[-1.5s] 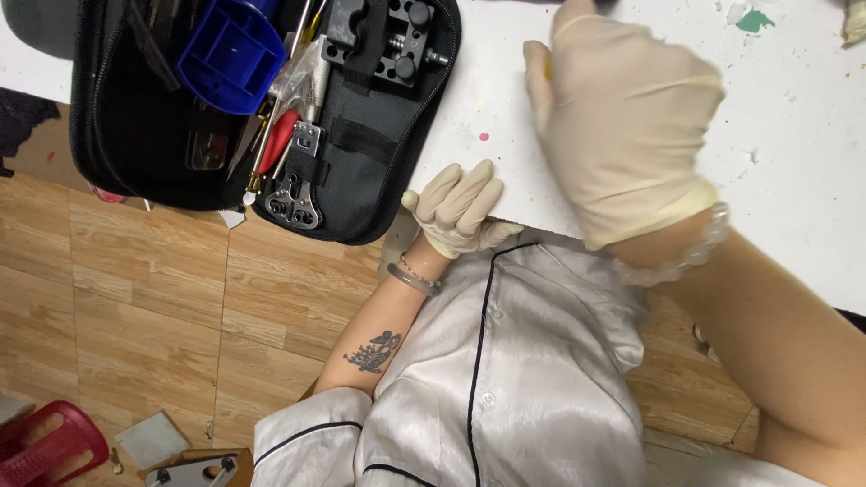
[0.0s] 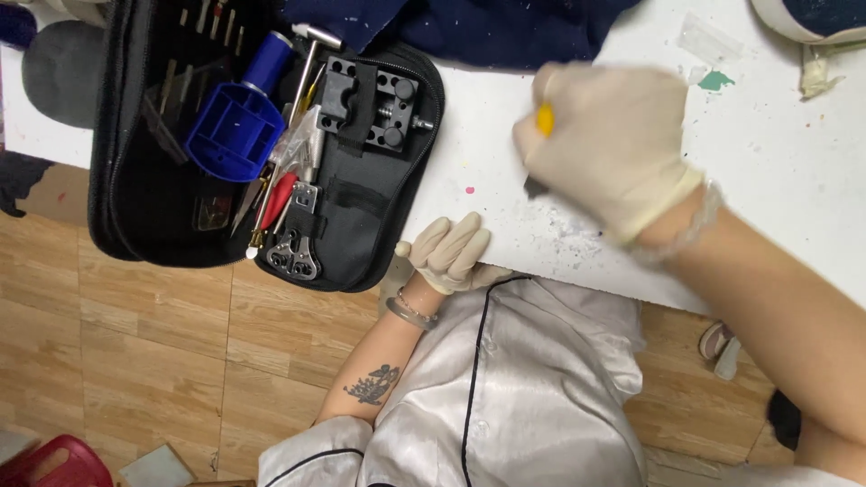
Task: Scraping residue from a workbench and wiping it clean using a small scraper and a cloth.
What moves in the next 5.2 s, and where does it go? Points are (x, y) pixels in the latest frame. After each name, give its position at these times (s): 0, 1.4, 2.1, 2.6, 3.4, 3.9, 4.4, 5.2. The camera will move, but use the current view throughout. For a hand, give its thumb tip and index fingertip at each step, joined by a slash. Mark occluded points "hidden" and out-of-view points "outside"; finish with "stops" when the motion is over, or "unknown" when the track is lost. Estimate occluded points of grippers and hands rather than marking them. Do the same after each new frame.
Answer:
yellow-handled scraper: (543, 135) (543, 131) (516, 158) (533, 155) (573, 102) (579, 90) (557, 124) (557, 136)
right hand: (538, 115)/(553, 116) (546, 105)/(568, 122) (517, 118)/(541, 131) (533, 120)/(556, 139) (558, 101)/(583, 109) (559, 89)/(578, 89) (552, 89)/(570, 103) (547, 118)/(565, 144)

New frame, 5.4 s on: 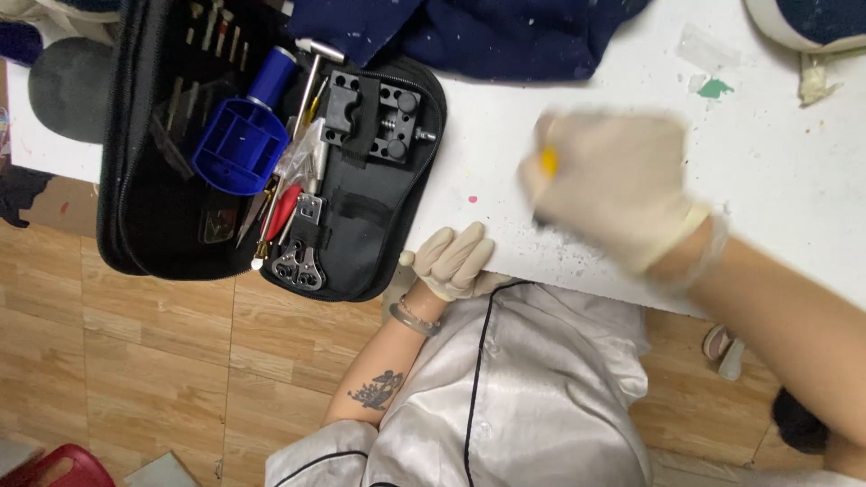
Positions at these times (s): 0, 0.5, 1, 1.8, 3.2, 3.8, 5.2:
yellow-handled scraper: (547, 172) (566, 129) (567, 115) (545, 158) (543, 171) (529, 175) (544, 150)
right hand: (548, 143)/(569, 152) (552, 121)/(573, 136) (545, 119)/(570, 130) (546, 124)/(573, 145) (543, 142)/(569, 162) (530, 134)/(560, 158) (544, 132)/(572, 146)

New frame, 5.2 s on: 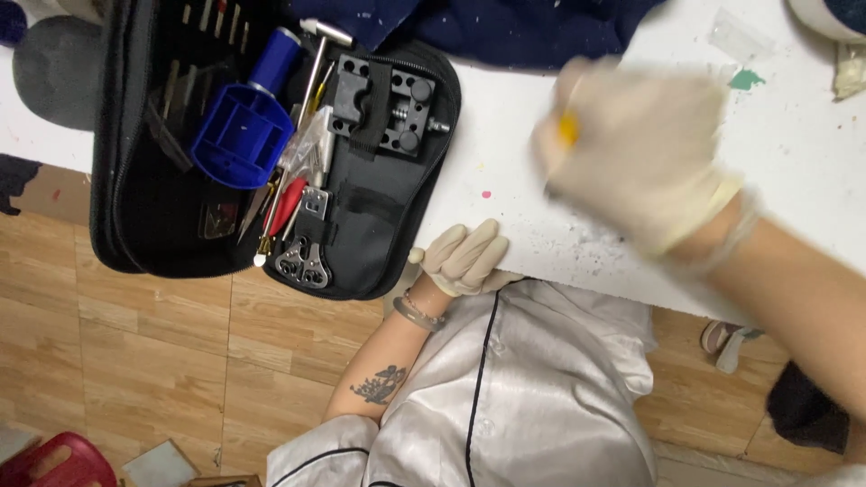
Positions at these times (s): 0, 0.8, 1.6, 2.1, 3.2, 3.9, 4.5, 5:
yellow-handled scraper: (566, 139) (530, 165) (480, 146) (479, 103) (473, 144) (478, 135) (456, 182) (456, 188)
left hand: (516, 276)/(500, 242) (520, 276)/(500, 240) (525, 274)/(505, 262) (530, 271)/(493, 271) (492, 271)/(495, 270) (472, 254)/(468, 257) (478, 258)/(465, 248) (471, 247)/(475, 253)
right hand: (566, 120)/(595, 135) (529, 125)/(552, 146) (475, 113)/(498, 125) (472, 83)/(502, 90) (466, 106)/(492, 132) (461, 127)/(495, 142) (451, 146)/(478, 168) (442, 166)/(467, 166)

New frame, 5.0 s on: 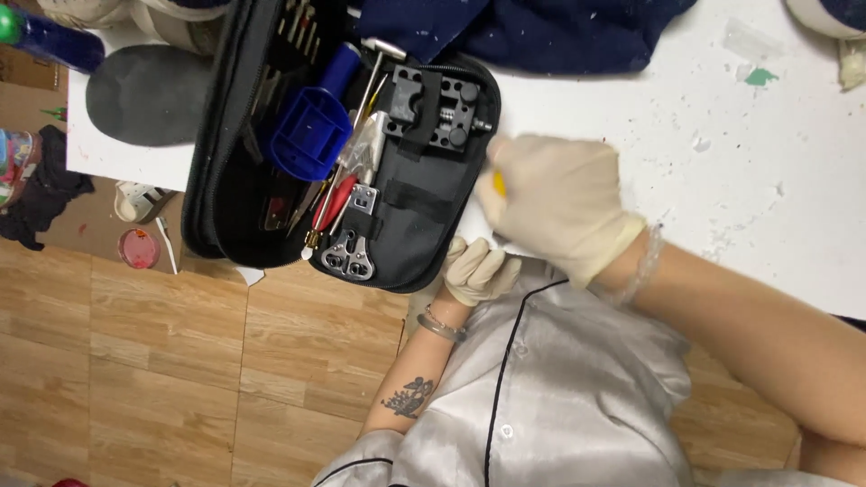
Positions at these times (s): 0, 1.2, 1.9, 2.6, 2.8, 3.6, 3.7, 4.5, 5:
yellow-handled scraper: (498, 188) (533, 137) (585, 123) (657, 142) (720, 194) outside outside outside outside
paint-stained navy cloth: (522, 28) (522, 28) (522, 28) (522, 28) (522, 28) (522, 28) (522, 28) outside outside
left hand: (504, 253)/(507, 260) (516, 260)/(505, 263) (514, 259)/(503, 255) (513, 258)/(501, 255) (512, 257)/(500, 253) (531, 293)/(511, 272) (545, 300)/(525, 267) (683, 106)/(686, 35) outside
right hand: (486, 168)/(506, 169) (523, 114)/(551, 122) (583, 93)/(607, 106) (603, 157)/(667, 139) (695, 185)/(697, 171) outside outside outside outside

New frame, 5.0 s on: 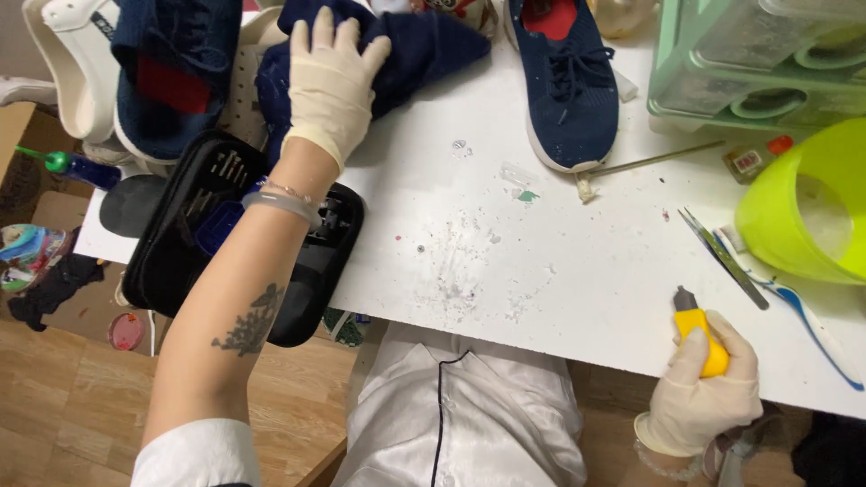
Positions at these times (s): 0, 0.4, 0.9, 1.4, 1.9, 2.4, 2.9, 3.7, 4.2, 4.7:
yellow-handled scraper: (700, 334) (697, 331) (597, 236) (468, 90) (468, 90) (458, 108) (468, 92) (483, 69) (492, 80) (488, 96)
paint-stained navy cloth: (368, 68) (346, 69) (332, 78) stops
left hand: (366, 86)/(386, 47) (359, 85)/(408, 53) (406, 174)/(458, 157) (410, 358)/(436, 323) (385, 296)/(375, 256) (390, 297)/(384, 257) (389, 297)/(382, 256) (380, 294)/(373, 250) stops
right hand: (707, 329)/(717, 320) (683, 327)/(712, 315) (574, 245)/(588, 221) (462, 112)/(469, 91) (458, 74)/(476, 85) (451, 87)/(468, 91) (466, 73)/(483, 78) (470, 69)/(487, 73) (483, 70)/(498, 74) (482, 80)/(496, 84)

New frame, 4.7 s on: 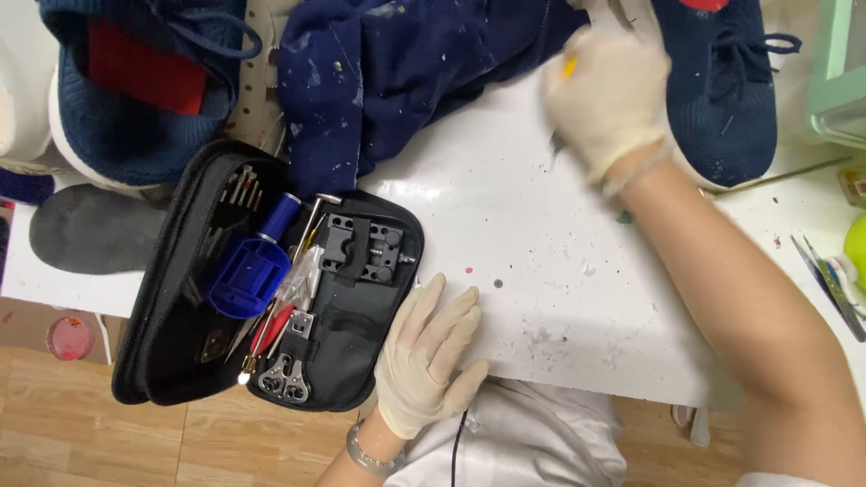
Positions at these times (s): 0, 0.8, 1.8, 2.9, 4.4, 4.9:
yellow-handled scraper: (567, 81) (545, 107) (483, 152) (420, 299) hidden (451, 260)
open black tool case: (269, 280) (269, 280) (246, 266) (236, 268) stops
left hand: (480, 364)/(472, 315) (481, 359)/(472, 313) (403, 359)/(401, 304) (454, 376)/(429, 333) (473, 368)/(426, 338) (473, 370)/(427, 338)
right hand: (564, 61)/(578, 66) (550, 68)/(569, 76) (473, 136)/(493, 147) (405, 286)/(435, 287) (439, 260)/(457, 292) (443, 256)/(467, 291)

